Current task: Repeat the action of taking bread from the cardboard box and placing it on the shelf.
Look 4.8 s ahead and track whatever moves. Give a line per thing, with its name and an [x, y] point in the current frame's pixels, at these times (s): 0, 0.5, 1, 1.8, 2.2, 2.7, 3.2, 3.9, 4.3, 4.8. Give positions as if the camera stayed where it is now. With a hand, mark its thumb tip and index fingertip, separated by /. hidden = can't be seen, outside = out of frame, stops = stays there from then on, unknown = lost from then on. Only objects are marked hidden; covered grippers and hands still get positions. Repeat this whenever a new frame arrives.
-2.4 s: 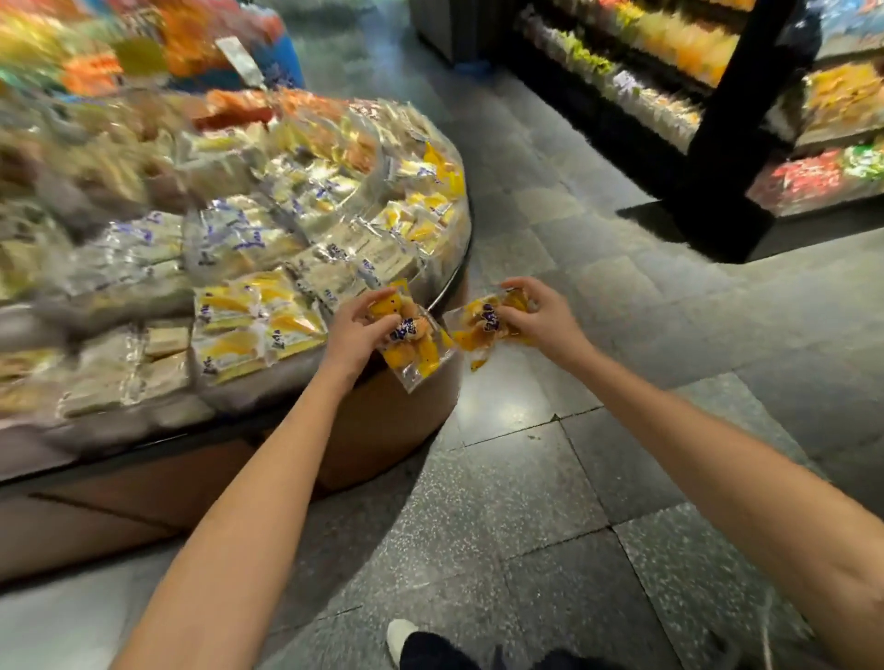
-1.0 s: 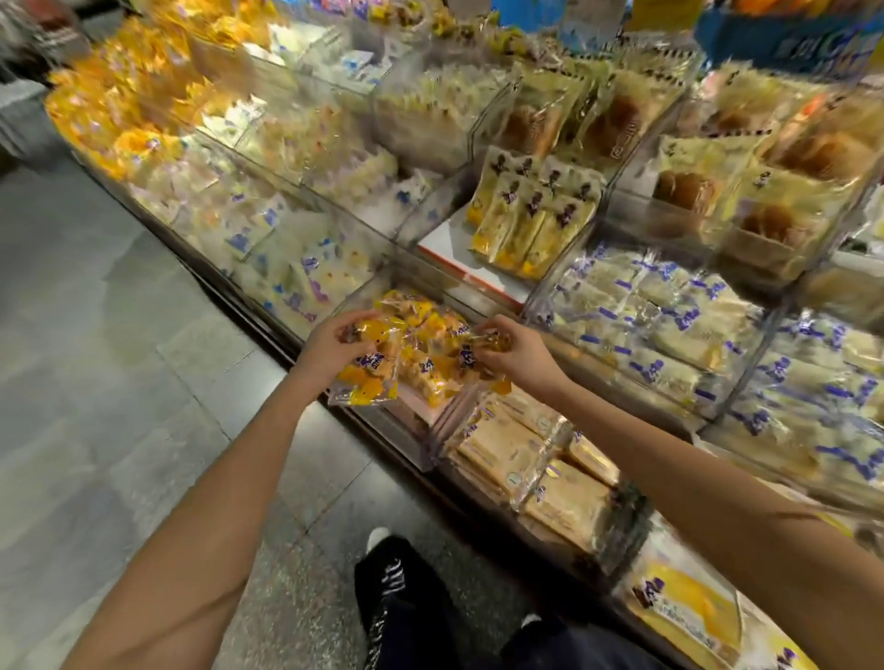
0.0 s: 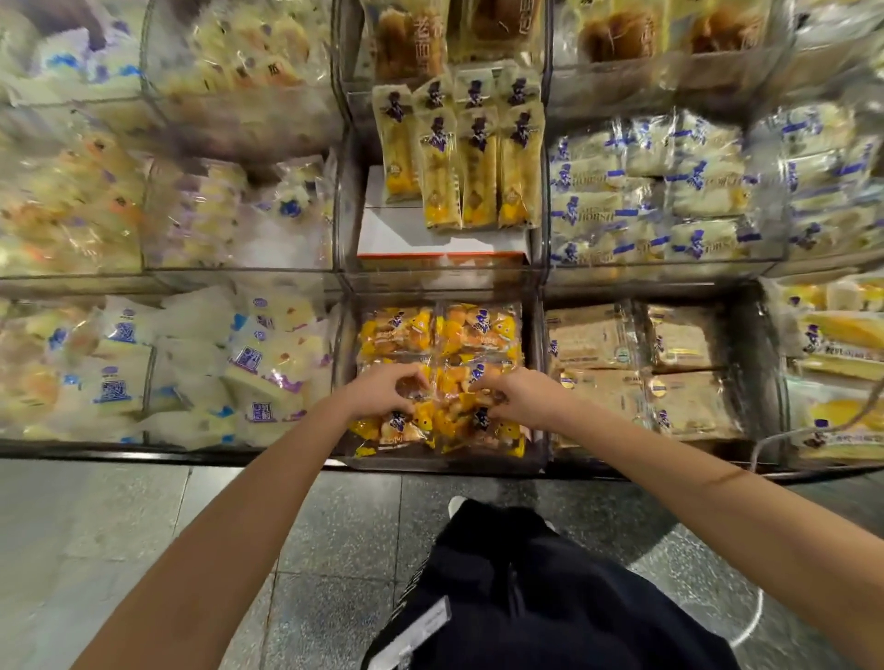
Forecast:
small yellow and clear bread packet: [394, 421] [398, 429] [397, 428] [397, 447] [397, 447] hidden hidden hidden hidden hidden
small yellow and clear bread packet: [478, 421] [482, 430] [479, 432] [488, 446] [488, 446] hidden hidden hidden hidden hidden
left hand: [414, 414]/[427, 393] [417, 429]/[437, 396] [408, 430]/[428, 387] [411, 418]/[413, 390] [431, 383]/[435, 350] [641, 353]/[677, 314] outside outside unknown
right hand: [489, 408]/[469, 382] [487, 418]/[463, 398] [483, 419]/[467, 401] [480, 428]/[475, 408] [497, 390]/[490, 354] [694, 397]/[724, 356] outside unknown

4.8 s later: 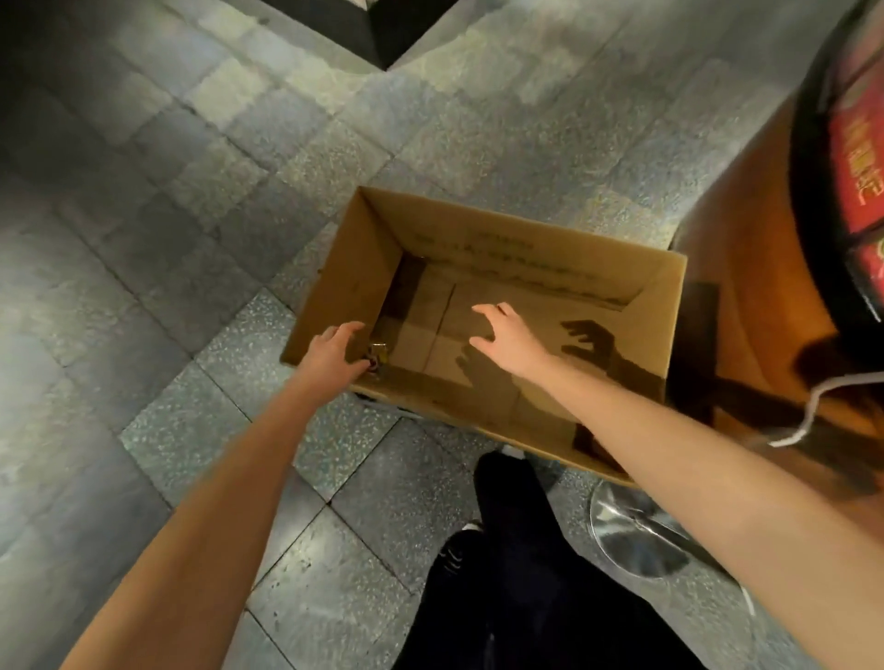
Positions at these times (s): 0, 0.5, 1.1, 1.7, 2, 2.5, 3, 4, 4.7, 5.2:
small yellow and clear bread packet: [374, 359] [374, 359] [376, 358] [408, 337] [425, 331] [437, 280] [320, 307] hidden hidden hidden
left hand: [367, 362]/[360, 323] [380, 346]/[380, 315] [385, 341]/[402, 340] [418, 318]/[419, 321] [425, 304]/[427, 305] [427, 278]/[427, 262] [309, 317]/[299, 289] unknown
right hand: [471, 337]/[473, 305] [434, 327]/[433, 307] [402, 359]/[407, 346] [410, 354]/[420, 337] [438, 343]/[440, 336] [459, 283]/[457, 266] [334, 289]/[318, 276] unknown

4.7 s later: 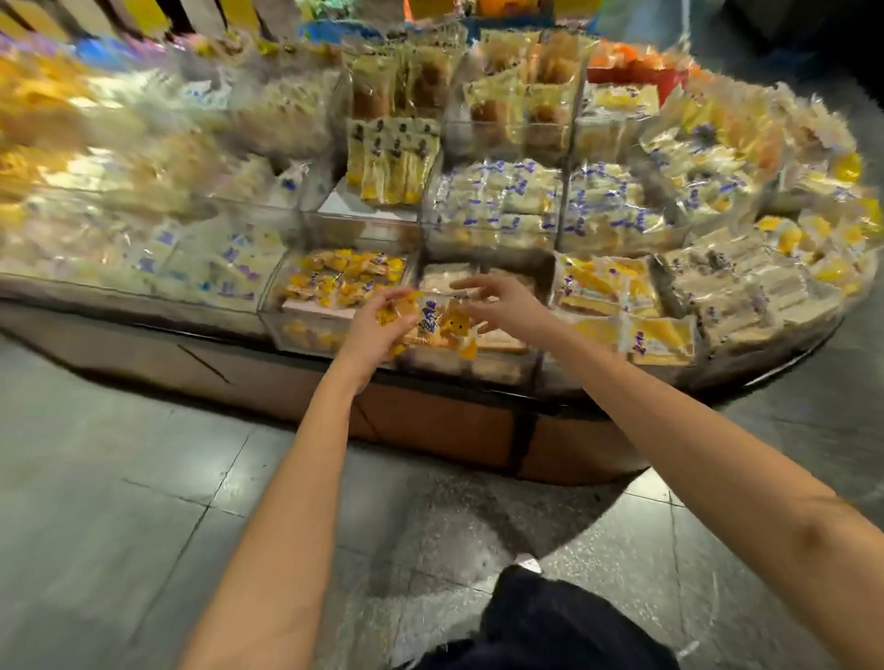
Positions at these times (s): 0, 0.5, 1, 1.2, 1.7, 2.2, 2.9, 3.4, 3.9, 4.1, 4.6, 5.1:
small yellow and clear bread packet: [431, 319] [329, 279] [298, 281] [296, 287] [293, 297] [286, 294] stops
left hand: [416, 318]/[415, 294] [326, 287]/[328, 271] [301, 290]/[302, 276] [292, 302]/[296, 279] [302, 310]/[301, 282] [312, 268]/[321, 246] [347, 308]/[360, 278] [333, 295]/[336, 262] [344, 263]/[353, 251] [376, 267]/[390, 259] [434, 327]/[456, 314] [444, 320]/[456, 312]
right hand: [455, 306]/[450, 292] [348, 277]/[344, 273] [317, 280]/[307, 279] [316, 288]/[304, 288] [313, 291]/[314, 284] [332, 271]/[335, 258] [383, 285]/[392, 267] [349, 309]/[352, 275] [360, 279]/[369, 269] [423, 269]/[428, 263] [478, 305]/[479, 287] [495, 271]/[496, 273]

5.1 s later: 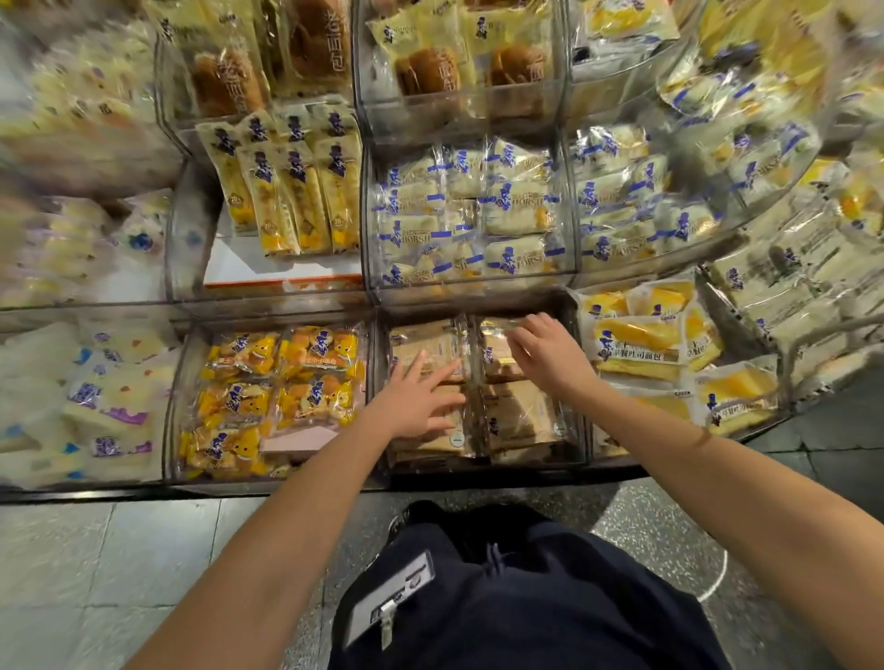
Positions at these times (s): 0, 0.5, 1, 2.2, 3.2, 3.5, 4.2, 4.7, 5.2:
left hand: [454, 419]/[464, 391] [445, 240]/[433, 198] [458, 226]/[447, 193] [465, 82]/[464, 26] [253, 77]/[238, 24] [264, 155]/[258, 132] [283, 161]/[271, 132] [447, 149]/[459, 113] [595, 101]/[603, 75]
right hand: [514, 338]/[513, 335] [492, 232]/[490, 184] [491, 205]/[495, 170] [494, 50]/[509, 10] [300, 47]/outside [289, 108]/[300, 101] [317, 144]/[327, 138] [516, 163]/[524, 139] [682, 112]/[675, 84]

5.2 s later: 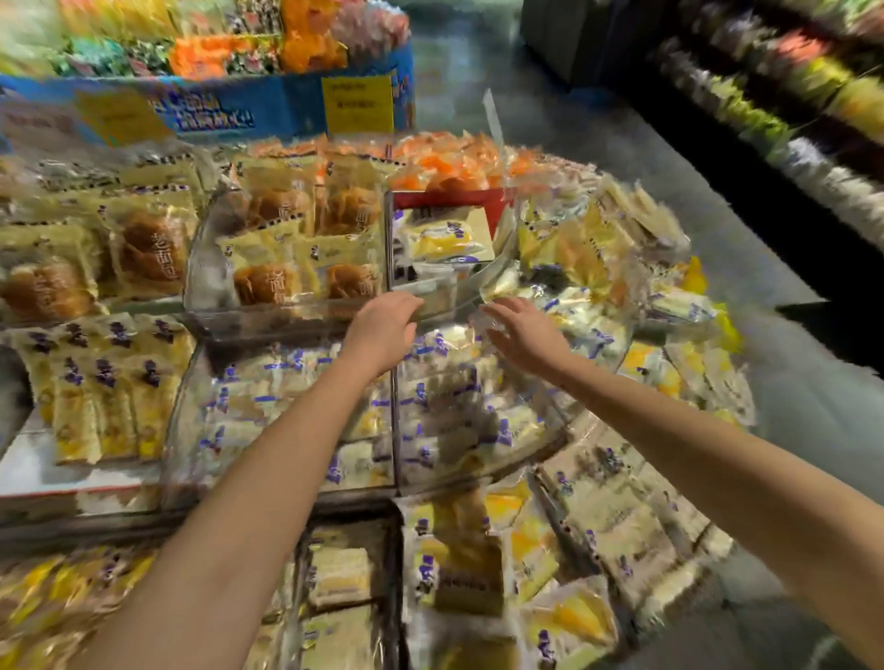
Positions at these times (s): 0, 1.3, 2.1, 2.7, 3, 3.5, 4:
left hand: [411, 321]/[420, 297] [480, 371]/[475, 342] [436, 361]/[443, 360] [490, 378]/[469, 347] [515, 407]/[496, 373] [573, 358]/[563, 327] [590, 373]/[582, 341]
right hand: [490, 330]/[484, 305] [541, 319]/[509, 311] [544, 339]/[524, 319] [547, 333]/[522, 316] [557, 349]/[534, 332] [582, 342]/[566, 311] [619, 371]/[590, 346]

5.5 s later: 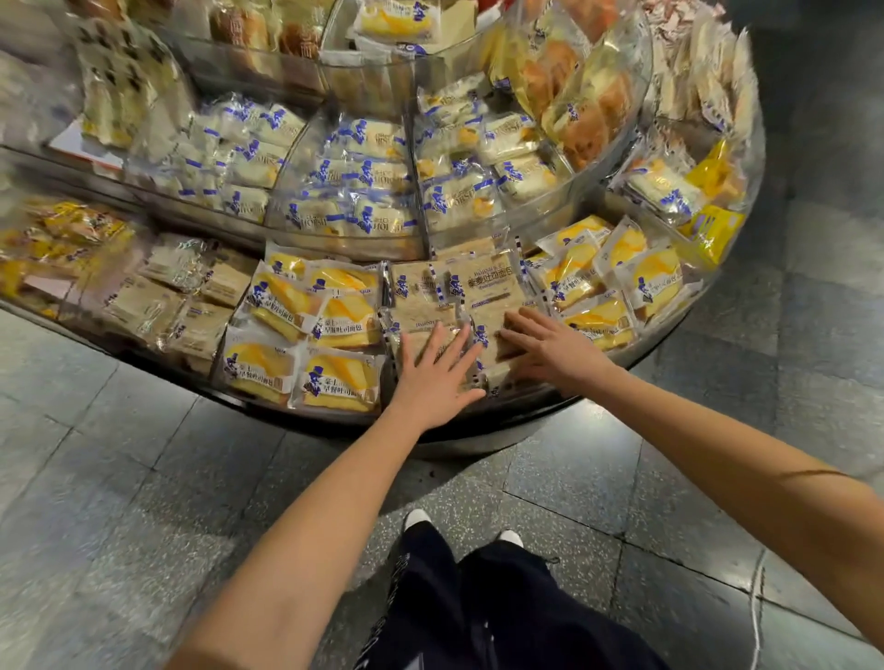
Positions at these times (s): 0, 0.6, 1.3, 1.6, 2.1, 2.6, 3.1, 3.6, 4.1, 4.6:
left hand: [486, 386]/[478, 337] [471, 306]/[447, 266] [327, 306]/[332, 280] [311, 301]/[319, 279] [294, 313]/[304, 286] [306, 329]/[325, 304] [346, 311]/[361, 298] [542, 257]/[551, 244] [605, 265]/[592, 246] [541, 260]/[541, 261]
right hand: [518, 368]/[503, 323] [500, 280]/[489, 243] [405, 308]/[392, 278] [350, 319]/[345, 297] [340, 317]/[356, 302] [342, 325]/[340, 309] [448, 281]/[452, 274] [638, 251]/[627, 233] [651, 283]/[633, 267] [580, 240]/[566, 241]

